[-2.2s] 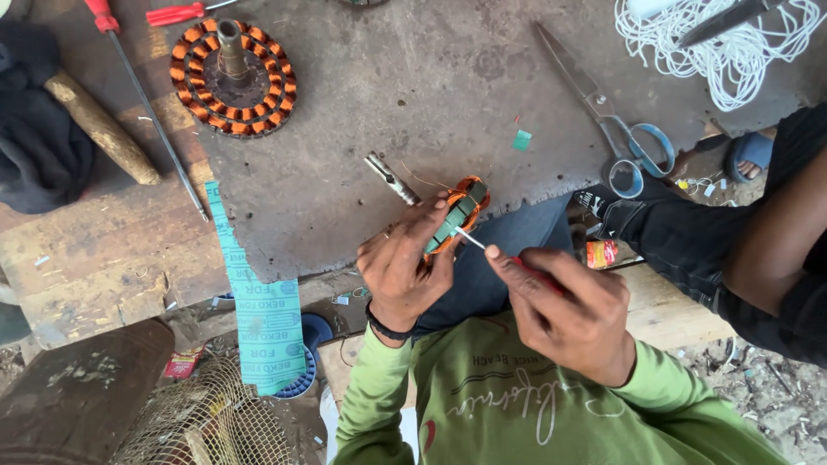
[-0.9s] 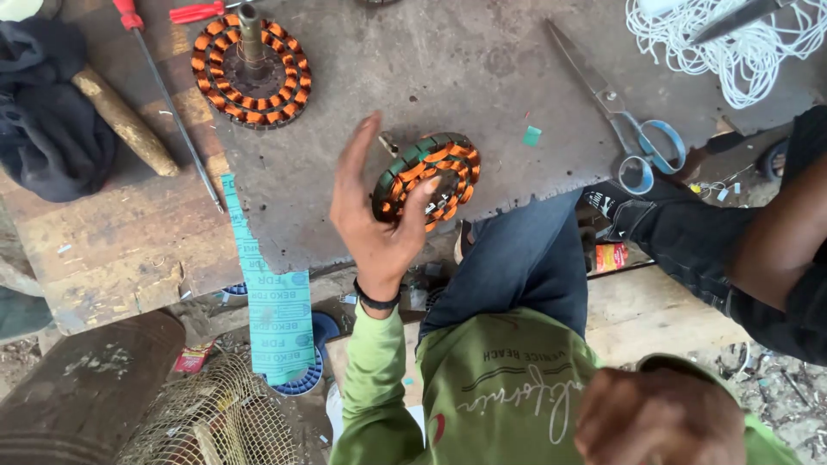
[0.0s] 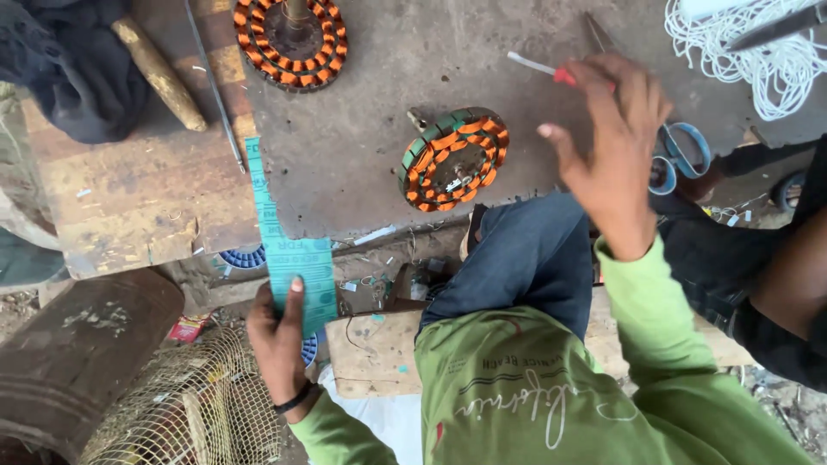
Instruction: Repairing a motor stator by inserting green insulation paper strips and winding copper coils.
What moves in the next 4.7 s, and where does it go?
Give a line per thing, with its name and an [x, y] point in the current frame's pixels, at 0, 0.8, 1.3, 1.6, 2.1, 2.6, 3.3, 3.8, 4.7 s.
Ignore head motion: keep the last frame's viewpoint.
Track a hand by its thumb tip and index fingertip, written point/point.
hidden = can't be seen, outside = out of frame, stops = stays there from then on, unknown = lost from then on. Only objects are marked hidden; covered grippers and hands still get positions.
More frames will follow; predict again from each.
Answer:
copper-wound stator with green insulation: [455, 160] [455, 160] [455, 160] [455, 160] [455, 160] [455, 160] [476, 94] [493, 99] [493, 99]
blue-handled scissors: [662, 129] [662, 129] [662, 129] [662, 129] [662, 129] [662, 129] [662, 129] [662, 129] [682, 144]
rectangular green insulation sheet: [302, 282] [328, 285] [326, 280] [359, 282] [400, 309] [347, 206] [376, 199] [378, 204] [395, 192]
long notched green insulation sheet: [271, 232] [282, 241] [286, 243] [298, 251] [298, 258] stops
left hand: [292, 289]/[290, 292] [313, 284]/[315, 294] [336, 296]/[327, 299] [325, 291]/[326, 293] [331, 378]/[340, 335] [389, 275]/[369, 254] [412, 273]/[383, 242] [416, 268]/[382, 237] [432, 263]/[400, 229]
right hand: [535, 139]/[565, 83] [427, 250]/[448, 209] [371, 285]/[371, 261] [390, 294]/[409, 288] [479, 340]/[484, 334] [433, 237]/[464, 184] [445, 138]/[507, 47] [628, 134]/[676, 94] [641, 216]/[644, 207]

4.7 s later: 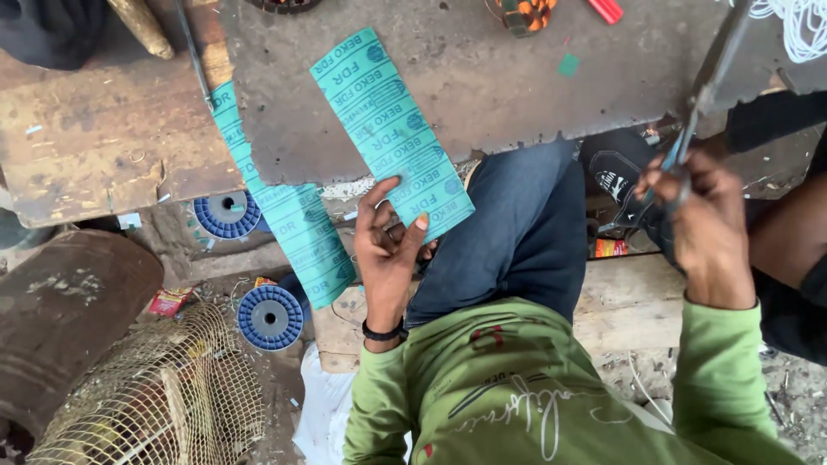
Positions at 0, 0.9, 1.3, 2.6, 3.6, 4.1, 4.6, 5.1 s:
blue-handled scissors: [699, 103] [510, 294] [498, 297] [501, 306] [503, 313] [505, 313] [501, 312] [502, 319]
rectangular green insulation sheet: [392, 133] [438, 138] [446, 147] [448, 158] [449, 162] [453, 170] [451, 172] [449, 187]
left hand: [426, 218]/[394, 181] [464, 247]/[441, 193] [468, 263]/[453, 205] [473, 272]/[451, 213] [475, 273]/[455, 210] [477, 284]/[459, 209] [478, 290]/[457, 213] [468, 271]/[446, 203]
right hand: [647, 183]/[651, 174] [510, 351]/[511, 338] [504, 350]/[506, 336] [497, 361]/[507, 347] [503, 358]/[510, 357] [496, 358]/[509, 360] [496, 353]/[510, 359] [494, 359]/[505, 363]

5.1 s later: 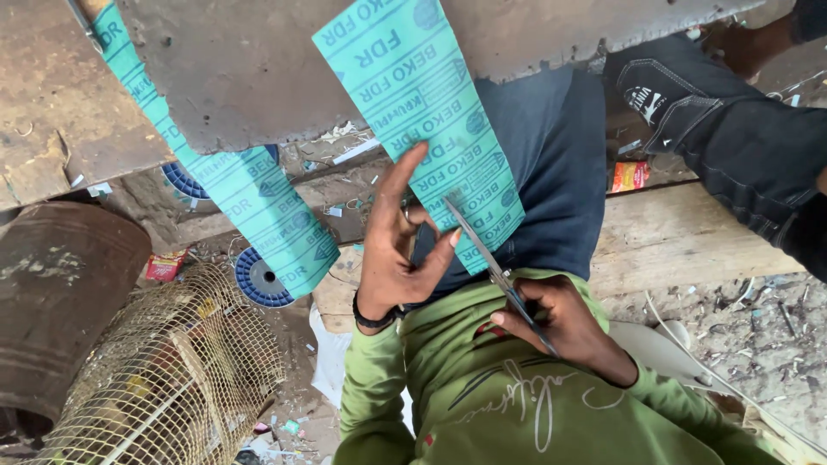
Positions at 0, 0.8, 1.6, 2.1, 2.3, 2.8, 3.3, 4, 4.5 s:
blue-handled scissors: [500, 276] [498, 273] [496, 265] [490, 266] stops
rectangular green insulation sheet: [420, 127] [441, 138] [453, 155] [444, 164] [446, 166] [447, 166] [442, 173] [447, 174] [457, 175]
left hand: [453, 229]/[416, 148] [463, 247]/[424, 161] [464, 238]/[419, 154] [460, 243]/[408, 164] [460, 245]/[407, 166] [459, 249]/[407, 166] [434, 224]/[385, 153] [435, 227]/[380, 155] [435, 222]/[379, 147]
right hand: [496, 318]/[509, 320] [491, 309]/[503, 307] [490, 312]/[503, 310] [486, 314]/[500, 307] [486, 313]/[499, 307] [487, 309]/[494, 304] [494, 325]/[501, 311] [489, 320]/[484, 309] [498, 336]/[499, 326]

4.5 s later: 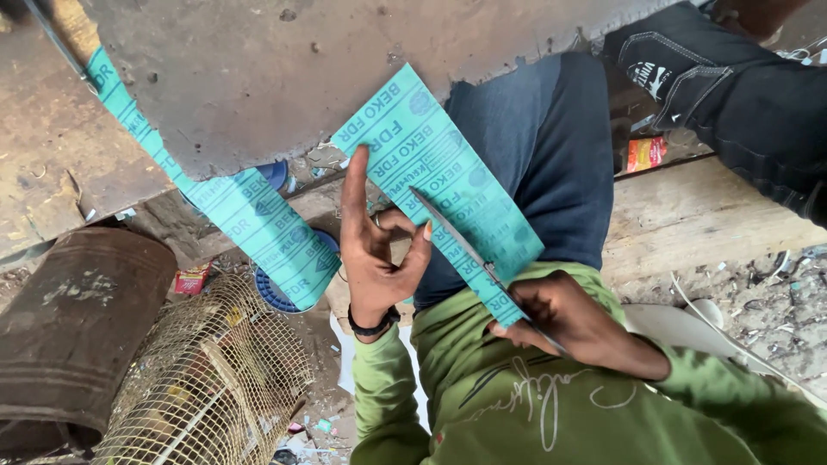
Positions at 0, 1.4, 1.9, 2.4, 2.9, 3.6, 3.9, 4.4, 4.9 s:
blue-handled scissors: [486, 267] [460, 246] [338, 202] [196, 151] [157, 119] [278, 71] [484, 27] [507, 117] [488, 123]
rectangular green insulation sheet: [442, 178] [429, 170] [321, 130] [196, 79] [181, 46] stops
narrow green insulation strip: hidden hidden hidden [171, 175] [158, 199] [284, 298] [307, 202] [294, 162] [351, 89]
left hand: [422, 227]/[357, 161] [429, 249]/[355, 175] [312, 238]/[177, 160] [176, 180]/outside [154, 202]/[19, 153] [298, 263]/[311, 229] [363, 231]/[350, 163] [398, 77]/[402, 55] [462, 33]/[454, 13]
right hand: [500, 333]/[501, 323] [463, 295]/[477, 285] [350, 257]/[377, 248] [234, 211]/[270, 205] [198, 182]/[243, 193] [305, 196]/[308, 181] [399, 161]/[405, 149] [482, 197]/[495, 167] [482, 191]/[496, 169]

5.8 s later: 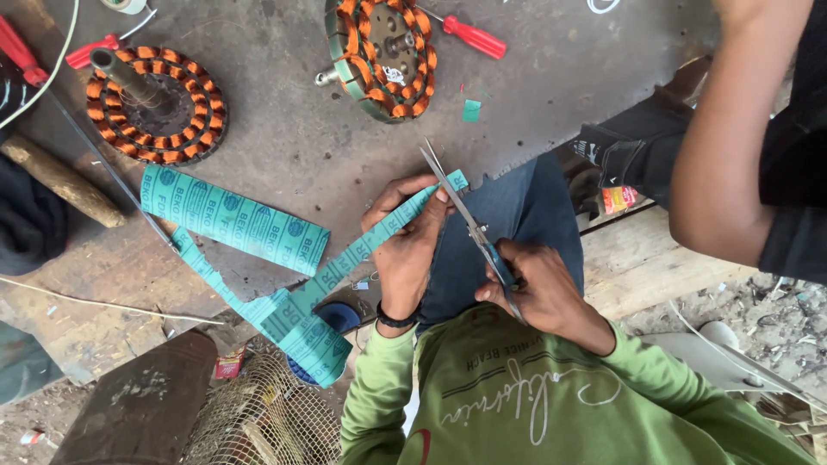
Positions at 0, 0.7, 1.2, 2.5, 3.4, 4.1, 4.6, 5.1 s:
narrow green insulation strip: [366, 245] [356, 244] [367, 221] [387, 219] [392, 214] [389, 211] [403, 208] [404, 205]
left hand: [444, 193]/[436, 180] [452, 184]/[448, 171] [440, 179]/[436, 166] [450, 184]/[445, 168] [451, 183]/[445, 169] [438, 178]/[435, 163] [455, 183]/[450, 170] [448, 181]/[442, 164]

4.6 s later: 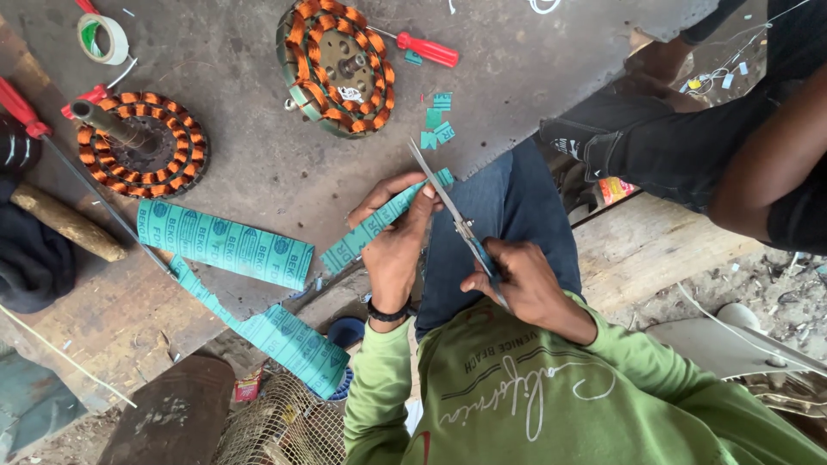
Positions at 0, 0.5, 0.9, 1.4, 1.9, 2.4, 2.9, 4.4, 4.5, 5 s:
narrow green insulation strip: [384, 217] [384, 214] [395, 211] [383, 213] [390, 211] [392, 205] [387, 201] [398, 194] [395, 187] [409, 190]
left hand: [430, 188]/[424, 176] [422, 187]/[416, 171] [435, 188]/[429, 175] [420, 185]/[413, 172] [423, 187]/[423, 171] [419, 191]/[413, 178] [405, 187]/[405, 175] [415, 187]/[411, 172] [405, 184]/[402, 168] [419, 190]/[413, 175]

